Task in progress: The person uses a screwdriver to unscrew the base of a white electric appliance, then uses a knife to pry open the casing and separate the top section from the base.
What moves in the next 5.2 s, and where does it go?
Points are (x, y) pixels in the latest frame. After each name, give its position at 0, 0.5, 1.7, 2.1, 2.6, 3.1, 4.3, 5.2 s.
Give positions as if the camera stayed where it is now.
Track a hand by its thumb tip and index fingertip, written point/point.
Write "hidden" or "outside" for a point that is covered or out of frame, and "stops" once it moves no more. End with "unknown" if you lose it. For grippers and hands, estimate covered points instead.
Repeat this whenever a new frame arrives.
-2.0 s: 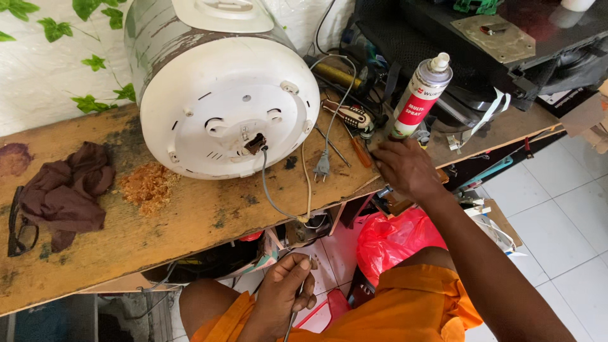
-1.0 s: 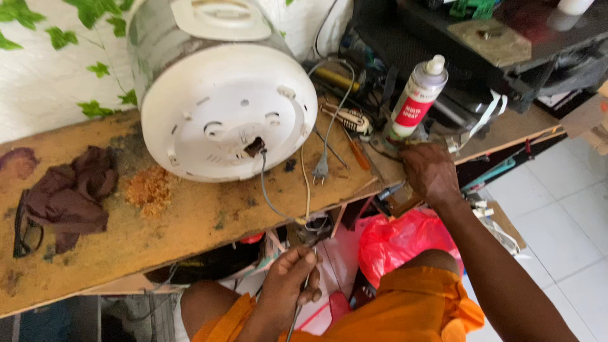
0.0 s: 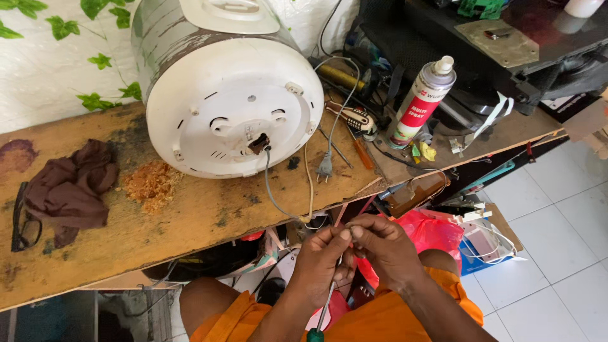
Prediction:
green-handled screwdriver: (320, 321) (306, 326) (311, 301) (352, 262) (362, 184) (340, 124) (333, 150) hidden
left hand: (348, 232)/(352, 244) (319, 239)/(327, 243) (286, 217)/(291, 219) (286, 196)/(288, 185) (232, 84)/(200, 44) (210, 93)/(182, 59) (207, 19)/outside (226, 8)/outside
right hand: (356, 232)/(353, 225) (391, 166)/(394, 167) (334, 278)/(317, 263) (347, 251)/(338, 238) (354, 168)/(356, 139) (348, 149)/(340, 122) (306, 84)/(300, 71) (265, 92)/(284, 42)

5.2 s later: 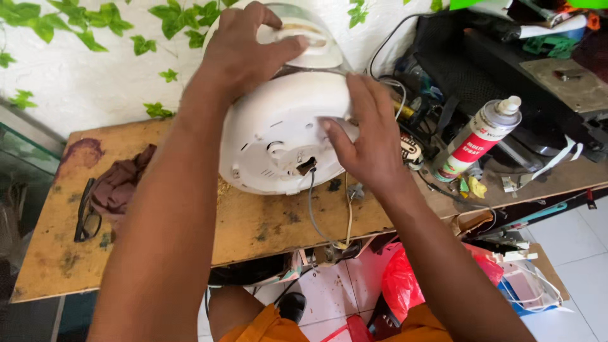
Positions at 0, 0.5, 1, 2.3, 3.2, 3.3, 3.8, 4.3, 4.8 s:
white and silver rice cooker: (285, 100) (289, 99) (293, 99) (296, 99) (296, 96) (297, 97) (298, 98) (293, 99) (292, 103)
left hand: (302, 43)/(278, 29) (313, 41)/(268, 10) (318, 38)/(276, 8) (281, 56)/(258, 28) (300, 40)/(289, 11) (299, 44)/(289, 13) (298, 40)/(288, 14) (293, 39)/(280, 13) (292, 42)/(264, 22)
right hand: (329, 122)/(351, 74) (336, 119)/(358, 82) (349, 126)/(366, 90) (317, 131)/(326, 79) (288, 70)/(308, 73) (284, 68)/(304, 67) (281, 60)/(297, 43) (303, 75)/(308, 75) (405, 168)/(403, 170)

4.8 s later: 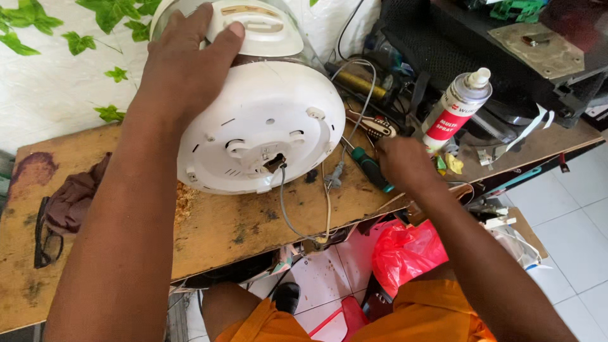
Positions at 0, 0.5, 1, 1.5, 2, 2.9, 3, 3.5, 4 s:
white and silver rice cooker: (252, 95) (239, 98) (239, 97) (243, 97) (243, 94) (249, 87) (250, 87) (240, 84) (233, 86)
thin metal knife: hidden hidden hidden hidden hidden (352, 107) (358, 94) (317, 68) (313, 58)
left hand: (236, 28)/(206, 5) (208, 41)/(176, 14) (206, 41)/(176, 14) (212, 41)/(180, 20) (188, 43)/(192, 48) (230, 74)/(223, 62) (235, 83)/(224, 63) (232, 87)/(227, 67) (234, 92)/(228, 65)
right hand: (381, 152)/(380, 153) (363, 153)/(354, 150) (359, 156)/(355, 151) (347, 159)/(358, 164) (332, 142)/(339, 129) (359, 100)/(354, 93) (360, 94)/(355, 86) (321, 64)/(305, 57) (322, 39)/(304, 46)

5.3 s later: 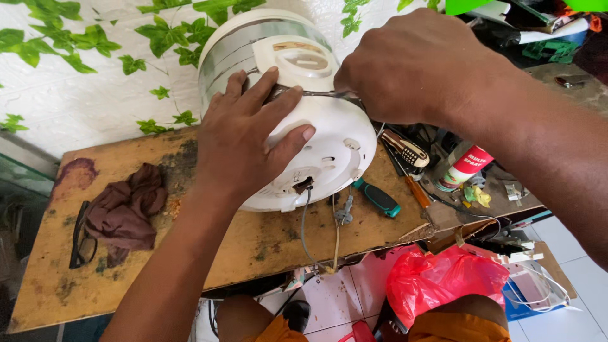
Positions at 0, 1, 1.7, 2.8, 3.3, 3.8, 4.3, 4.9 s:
white and silver rice cooker: (287, 112) (280, 113) (286, 98) (278, 111) (271, 110) (270, 117) (274, 112) (275, 115)
thin metal knife: (348, 94) (355, 89) hidden hidden hidden (347, 158) (344, 159) (346, 153)
left hand: (308, 127)/(297, 94) (273, 119)/(269, 79) (214, 96)/(190, 104) (252, 131)/(170, 29) (287, 71)/outside (281, 79)/outside (282, 71)/outside (286, 72)/outside
right hand: (373, 91)/(355, 101) (359, 98)/(361, 94) (355, 84)/(344, 95) (340, 127)/(347, 100) (356, 95)/(342, 79) (362, 166)/(349, 161) (368, 168)/(346, 152) (369, 174)/(355, 145)

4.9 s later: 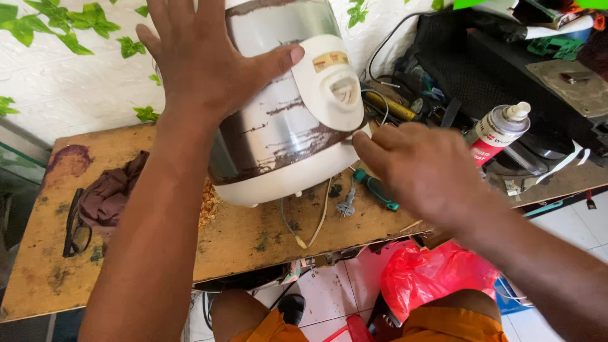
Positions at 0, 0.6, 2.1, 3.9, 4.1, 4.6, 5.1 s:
thin metal knife: (351, 141) (349, 137) (344, 155) (387, 110) (346, 149) (336, 149) (380, 114)
left hand: (293, 55)/outside (290, 48)/outside (306, 52)/outside (308, 45)/outside (317, 45)/outside (319, 42)/outside (322, 45)/outside
right hand: (374, 162)/(362, 133) (387, 148)/(354, 128) (355, 173)/(346, 154) (387, 138)/(361, 143) (358, 164)/(363, 157) (370, 170)/(346, 153) (373, 148)/(357, 144)

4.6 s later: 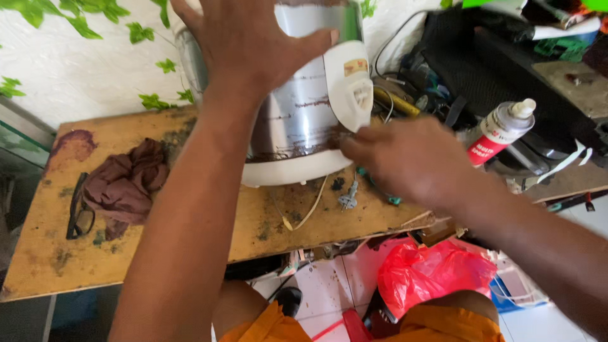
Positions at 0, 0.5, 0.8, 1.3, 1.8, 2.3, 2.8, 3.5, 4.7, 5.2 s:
white and silver rice cooker: (285, 90) (284, 86) (296, 84) (302, 86) (303, 83) (304, 80) stops
thin metal knife: (342, 142) (387, 107) (363, 139) (365, 145) (414, 127) (407, 87) (413, 143) (380, 133) (378, 134) (371, 131)
left hand: (329, 33)/outside (332, 37)/outside (305, 40)/outside (314, 32)/outside (315, 27)/outside (323, 22)/outside (335, 23)/outside (316, 25)/outside (326, 20)/outside (323, 22)/outside
right hand: (375, 163)/(352, 145) (378, 141)/(363, 137) (398, 150)/(366, 137) (385, 168)/(376, 148) (396, 152)/(390, 148) (391, 131)/(374, 133) (390, 164)/(376, 153) (405, 142)/(383, 131) (411, 147)/(405, 154) (403, 143)/(400, 143)

